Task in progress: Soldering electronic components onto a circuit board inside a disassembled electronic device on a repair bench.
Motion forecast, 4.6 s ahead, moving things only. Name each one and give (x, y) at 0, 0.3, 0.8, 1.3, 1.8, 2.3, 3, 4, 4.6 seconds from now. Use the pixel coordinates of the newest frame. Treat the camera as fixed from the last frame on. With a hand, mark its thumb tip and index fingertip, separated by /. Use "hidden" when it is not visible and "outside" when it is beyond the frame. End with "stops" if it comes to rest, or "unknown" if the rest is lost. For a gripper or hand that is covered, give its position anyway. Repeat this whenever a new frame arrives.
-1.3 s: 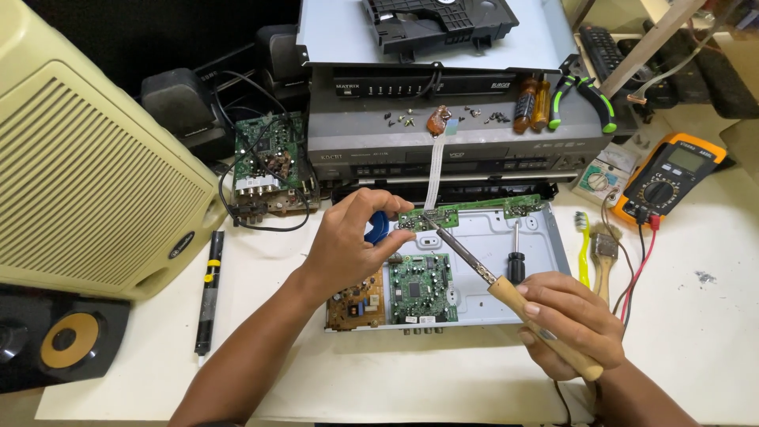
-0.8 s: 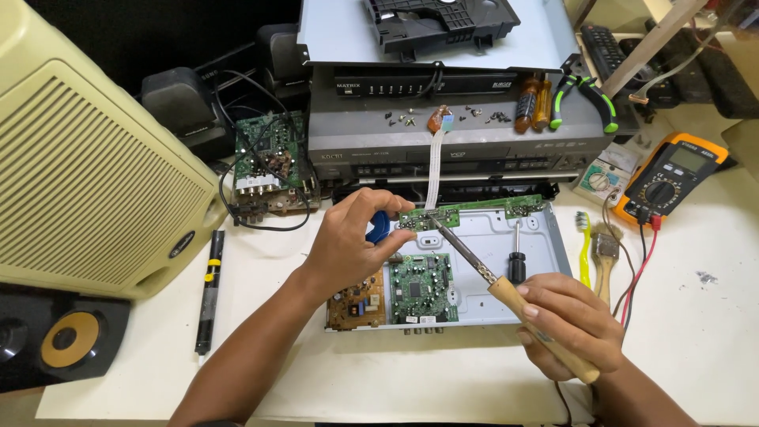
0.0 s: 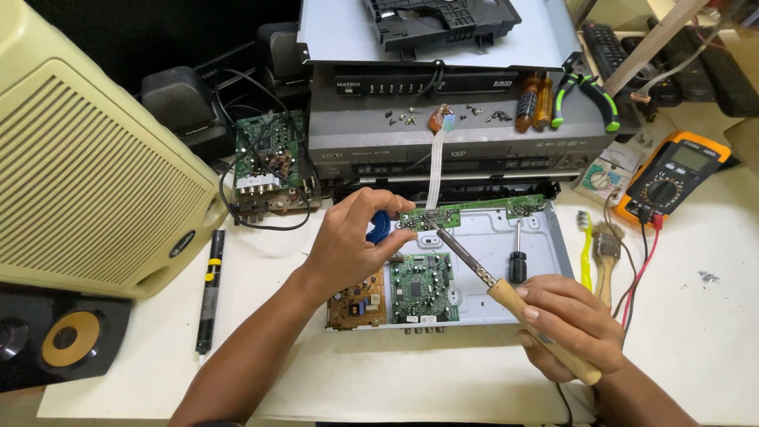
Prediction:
soldering iron with wooden handle: (510, 298) (512, 298) (513, 297) (511, 297) (512, 297) (516, 295) (534, 294) (521, 304) (569, 286)
right hand: (527, 332)/(527, 310) (528, 333)/(530, 312) (528, 331)/(531, 309) (527, 331)/(529, 310) (527, 331)/(529, 310) (530, 329)/(534, 308) (547, 330)/(557, 308) (540, 340)/(546, 314) (586, 328)/(602, 304)

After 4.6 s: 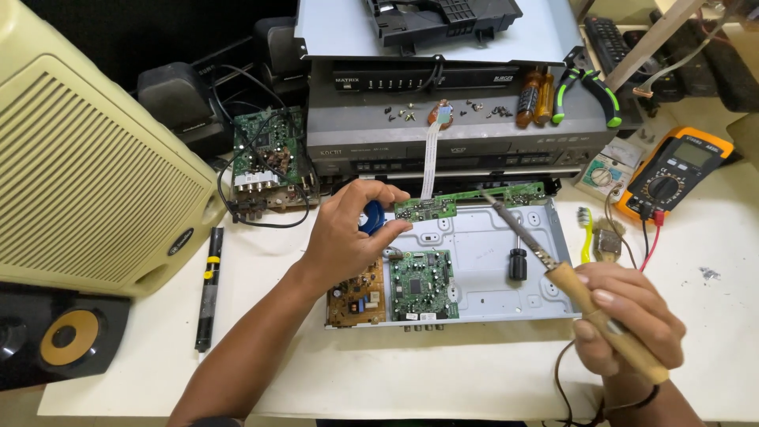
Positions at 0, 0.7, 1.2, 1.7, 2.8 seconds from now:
soldering iron with wooden handle: (569, 282) (639, 261) (588, 266) (575, 269) (537, 280)
long green circuit board with ribbon cable: (468, 198) (469, 225) stops
blue solder spool: (371, 216) (395, 224) (368, 197) hidden (333, 227)
small green circuit board with wire: hidden hidden (335, 281) (334, 276) (362, 216)
left hand: (411, 224)/(389, 202) (423, 237)/(416, 215) (401, 210)/(392, 191) (345, 289)/(331, 260) (374, 232)/(360, 209)
right hand: (587, 324)/(603, 300) (653, 306)/(680, 287) (607, 304)/(623, 283) (594, 305)/(611, 285) (555, 314)/(568, 291)

